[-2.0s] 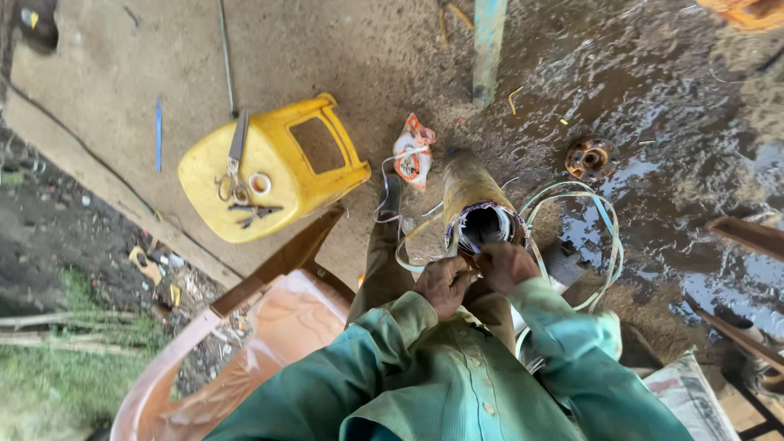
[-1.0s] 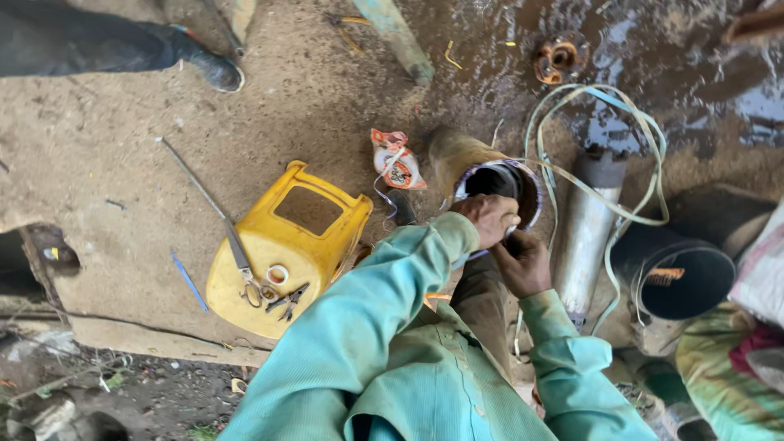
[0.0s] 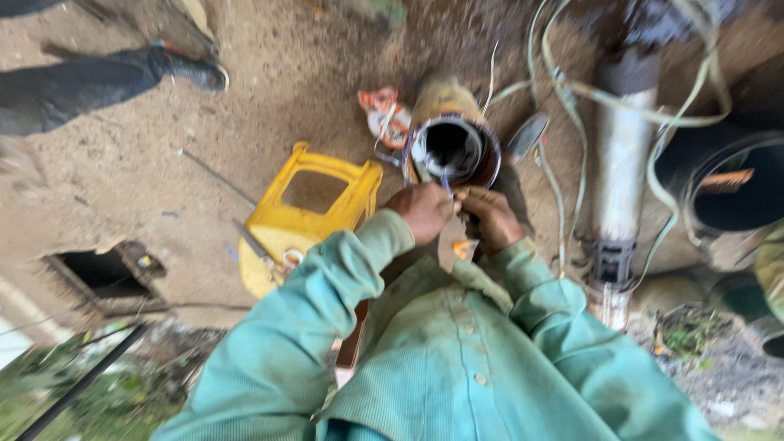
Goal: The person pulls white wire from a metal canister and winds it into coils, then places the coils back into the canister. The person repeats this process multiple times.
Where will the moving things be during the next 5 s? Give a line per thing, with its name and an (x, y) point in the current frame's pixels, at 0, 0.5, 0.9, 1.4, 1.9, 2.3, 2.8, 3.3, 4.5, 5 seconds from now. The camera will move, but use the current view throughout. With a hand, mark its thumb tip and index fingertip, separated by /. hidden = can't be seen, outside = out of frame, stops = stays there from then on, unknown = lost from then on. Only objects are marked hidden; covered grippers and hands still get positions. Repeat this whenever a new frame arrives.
thin purplish-white wire: (448, 189) (458, 186) (436, 203) (431, 216) (438, 211) (452, 211) (457, 203) (458, 198) (469, 193) (475, 228)
left hand: (460, 202)/(447, 210) (452, 164)/(460, 184) (438, 128)/(433, 141) (426, 163)/(420, 166) (429, 163)/(423, 166) (436, 173)/(431, 169) (450, 156)/(448, 160) (450, 153)/(449, 159) (444, 155)/(444, 162) (494, 150)/(484, 148)
right hand: (459, 193)/(450, 196) (463, 187)/(456, 179) (447, 205)/(442, 205) (443, 230)/(432, 228) (448, 226)/(443, 229) (447, 217)/(442, 218) (468, 214)/(457, 224) (497, 173)/(488, 198) (520, 187)/(504, 206) (531, 178)/(517, 200)

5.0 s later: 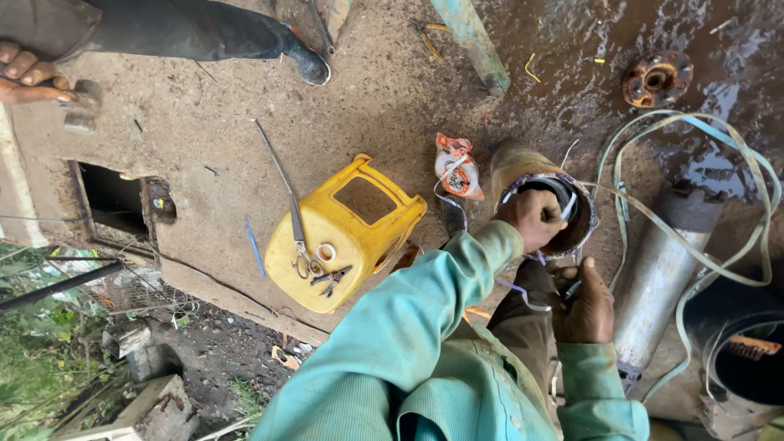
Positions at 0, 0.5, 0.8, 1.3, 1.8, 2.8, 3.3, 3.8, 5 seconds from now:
thin purplish-white wire: (521, 289) (557, 266) (568, 264) (555, 270) (533, 273) (544, 252) (527, 250) (530, 252) (539, 264)
left hand: (565, 224)/(556, 219) (573, 236)/(573, 223) (579, 243)/(560, 233) (554, 230)/(552, 228) (538, 233)/(548, 229) (504, 193)/(509, 191) (477, 210)/(479, 211) (508, 197)/(497, 202) (512, 206)/(508, 202)
right hand: (595, 263)/(573, 278) (591, 211)/(573, 225) (603, 205)/(585, 219) (606, 219)/(589, 227) (583, 244)/(558, 252) (510, 272)/(490, 288) (509, 269)/(488, 283) (511, 271)/(490, 286) (565, 274)/(551, 293)

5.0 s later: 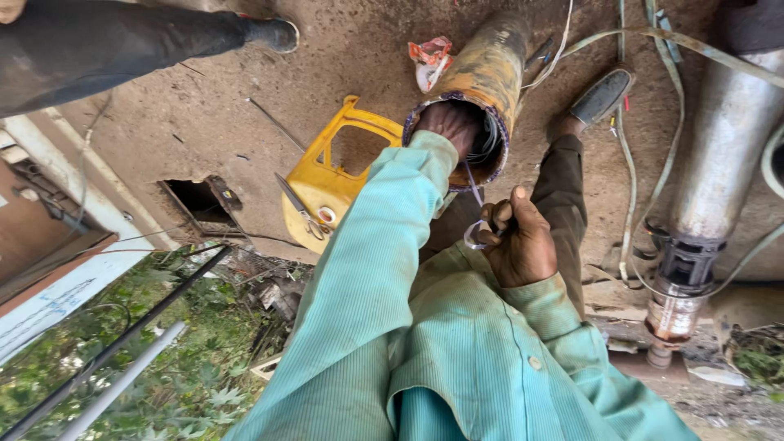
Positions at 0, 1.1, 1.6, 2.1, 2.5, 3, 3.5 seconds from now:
large metal scissors: (304, 212) (304, 212) (302, 214) (303, 228) (374, 275) (418, 233) (409, 195)
thin purplish-white wire: (477, 194) (496, 189) (496, 189) (496, 189) (541, 188) (511, 137) (502, 144)
left hand: (475, 118)/(475, 112) (355, 224)/(356, 222) (354, 216)/(346, 223) (356, 244)/(358, 243) (449, 321)/(460, 304) (500, 268)/(517, 266) (489, 206)/(517, 217)
right hand: (525, 190)/(510, 215) (629, 223)/(644, 214) (582, 269)/(596, 260) (536, 176)/(546, 165) (524, 137)/(526, 121) (534, 136)/(557, 131) (528, 147)/(541, 142)

